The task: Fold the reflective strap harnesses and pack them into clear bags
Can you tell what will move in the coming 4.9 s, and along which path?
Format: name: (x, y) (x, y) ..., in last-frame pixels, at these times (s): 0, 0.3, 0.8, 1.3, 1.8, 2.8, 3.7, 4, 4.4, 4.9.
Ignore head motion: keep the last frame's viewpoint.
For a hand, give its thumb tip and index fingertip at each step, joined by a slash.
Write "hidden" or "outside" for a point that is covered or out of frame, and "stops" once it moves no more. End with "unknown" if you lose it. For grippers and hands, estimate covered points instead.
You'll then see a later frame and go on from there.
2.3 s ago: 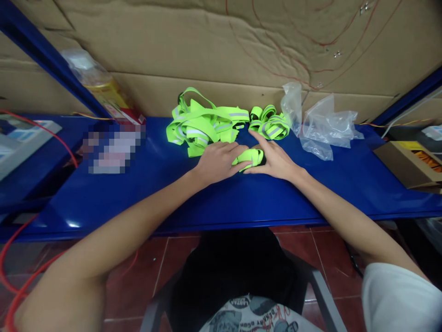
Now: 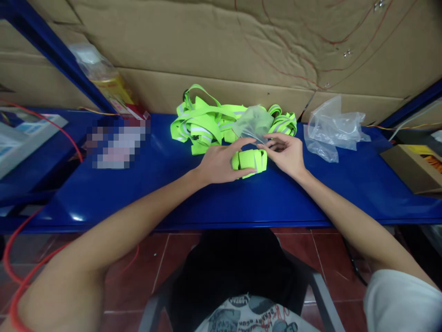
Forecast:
folded neon green reflective harness: (250, 161) (249, 159) (242, 149) (242, 148) (239, 144) (245, 146) (244, 142) (250, 138) (246, 132) (247, 134)
clear plastic zip bag: (253, 126) (254, 126) (263, 119) (263, 115) (271, 120) (264, 124) (262, 131) (267, 122) (248, 116) (247, 124)
left hand: (253, 171)/(251, 141) (253, 167)/(248, 140) (248, 148)/(237, 137) (248, 148)/(234, 123) (247, 141)/(237, 133) (252, 152)/(235, 138) (228, 130)/(228, 137) (252, 147)/(244, 130) (246, 135)/(239, 133) (246, 138)/(236, 121)
right hand: (256, 146)/(261, 139) (259, 143)/(265, 144) (260, 147)/(266, 145) (263, 154)/(259, 147) (257, 157)/(258, 143) (249, 154)/(250, 137) (250, 145)/(244, 132) (263, 133)/(252, 132) (256, 146)/(268, 115) (252, 155)/(256, 126)

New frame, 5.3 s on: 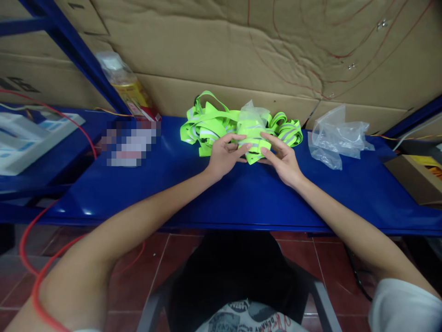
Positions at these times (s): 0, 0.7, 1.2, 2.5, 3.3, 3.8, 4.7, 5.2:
folded neon green reflective harness: (253, 141) (253, 144) (253, 146) (257, 150) (256, 148) (253, 147) (265, 147) (254, 168)
clear plastic zip bag: (253, 127) (255, 133) (255, 139) (257, 148) (255, 145) (253, 146) (265, 145) (254, 162)
left hand: (254, 145)/(246, 140) (261, 163)/(251, 139) (247, 152)/(258, 145) (253, 152)/(253, 156) (251, 159)/(252, 145) (249, 159)/(246, 142) (256, 157)/(255, 134) (250, 139)/(248, 143)
right hand: (261, 151)/(261, 133) (259, 154)/(265, 137) (261, 149)/(260, 145) (269, 161)/(257, 145) (261, 161)/(259, 141) (251, 162)/(252, 150) (264, 160)/(275, 125) (267, 138)/(266, 137)

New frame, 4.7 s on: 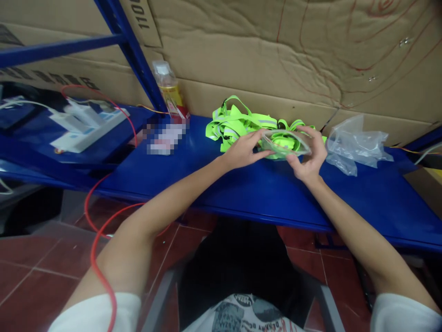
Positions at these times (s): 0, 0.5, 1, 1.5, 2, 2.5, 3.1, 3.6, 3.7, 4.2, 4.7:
folded neon green reflective harness: (283, 146) (271, 164) (269, 165) (266, 167) (268, 166) (268, 165) (267, 165) (266, 164) (266, 165) (267, 168) (265, 176)
clear plastic zip bag: (284, 144) (271, 158) (269, 160) (266, 161) (268, 162) (268, 161) (267, 161) (266, 160) (266, 161) (267, 164) (265, 172)
left hand: (274, 154)/(275, 134) (271, 136)/(268, 141) (274, 139)/(270, 149) (271, 138)/(268, 144) (263, 129)/(261, 135) (262, 131)/(260, 135) (262, 132)/(259, 135) (261, 132)/(259, 134) (262, 132)/(260, 135) (266, 136)/(264, 137) (269, 143)/(266, 147)
right hand: (282, 156)/(295, 126) (286, 138)/(284, 137) (283, 140)/(286, 149) (285, 137)/(285, 140) (288, 137)/(287, 140) (287, 137)/(287, 140) (286, 138)/(286, 141) (287, 139)/(289, 142) (286, 140)/(288, 142) (284, 140)/(286, 143) (276, 149)/(278, 150)

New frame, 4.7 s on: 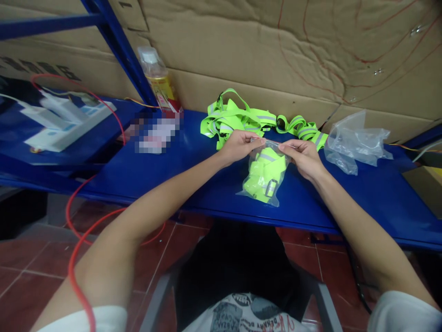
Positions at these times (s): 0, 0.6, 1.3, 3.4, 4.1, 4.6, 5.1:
folded neon green reflective harness: (264, 176) (264, 183) (264, 188) (192, 97) (220, 127) (207, 123) (202, 122)
clear plastic zip bag: (264, 172) (264, 179) (264, 185) (189, 94) (221, 125) (206, 122) (200, 122)
neon green reflective harness with black buckle: (227, 124) (227, 124) (227, 124) (227, 124) (259, 138) stops
loose neon green reflective harness: (251, 116) (251, 116) (251, 116) (251, 116) (271, 120) (261, 120) (261, 120)
left hand: (269, 142)/(265, 145) (272, 153)/(269, 151) (269, 159)/(265, 159) (186, 76)/(189, 90) (220, 108)/(222, 118) (210, 109)/(200, 108) (251, 136)/(245, 128)
right hand: (276, 148)/(278, 148) (269, 154)/(271, 154) (268, 158)/(268, 157) (265, 160)/(260, 151) (264, 158)/(261, 156) (262, 160)/(259, 153) (261, 167)/(255, 161)

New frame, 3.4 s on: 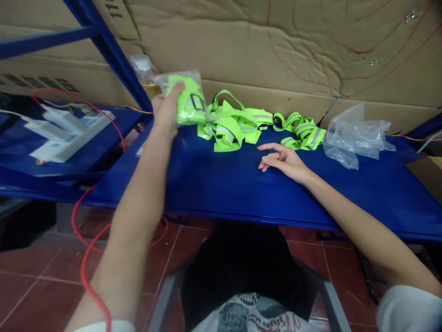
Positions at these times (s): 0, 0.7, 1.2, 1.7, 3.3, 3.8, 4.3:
folded neon green reflective harness: (186, 101) (216, 129) (203, 126) (197, 125) stops
clear plastic zip bag: (183, 98) (217, 127) (202, 125) (195, 125) stops
neon green reflective harness with black buckle: (227, 130) (254, 138) (252, 137) (254, 139) (266, 147) (270, 155) (268, 155)
loose neon green reflective harness: (250, 116) (266, 118) (256, 119) stops
left hand: (179, 80)/(183, 93) (215, 109)/(218, 119) (205, 111)/(196, 111) (246, 136)/(241, 128) (256, 132)/(253, 135) (268, 155)/(262, 131) (261, 157)/(259, 130)
right hand: (261, 159)/(257, 150) (261, 157)/(258, 155) (259, 159)/(256, 152) (259, 166)/(253, 160) (265, 161)/(270, 129) (288, 130)/(281, 127) (280, 138)/(275, 132)

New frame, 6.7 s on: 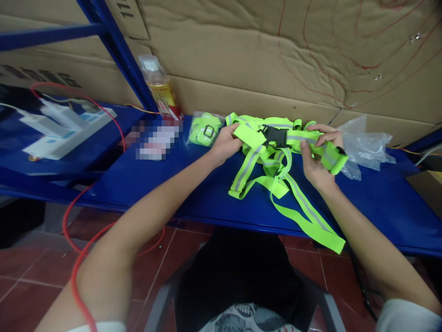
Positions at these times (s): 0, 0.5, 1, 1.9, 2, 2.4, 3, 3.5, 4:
neon green reflective harness with black buckle: (278, 155) (273, 157) (275, 185) (266, 176) (266, 178) (263, 179) (265, 163) (258, 160) (262, 160)
right hand: (305, 142)/(313, 144) (312, 145)/(293, 134) (305, 136)/(275, 156) (291, 141)/(277, 147) (292, 142)/(275, 147) (283, 147)/(270, 155) (301, 134)/(297, 133) (319, 125)/(295, 132) (331, 123)/(317, 133)

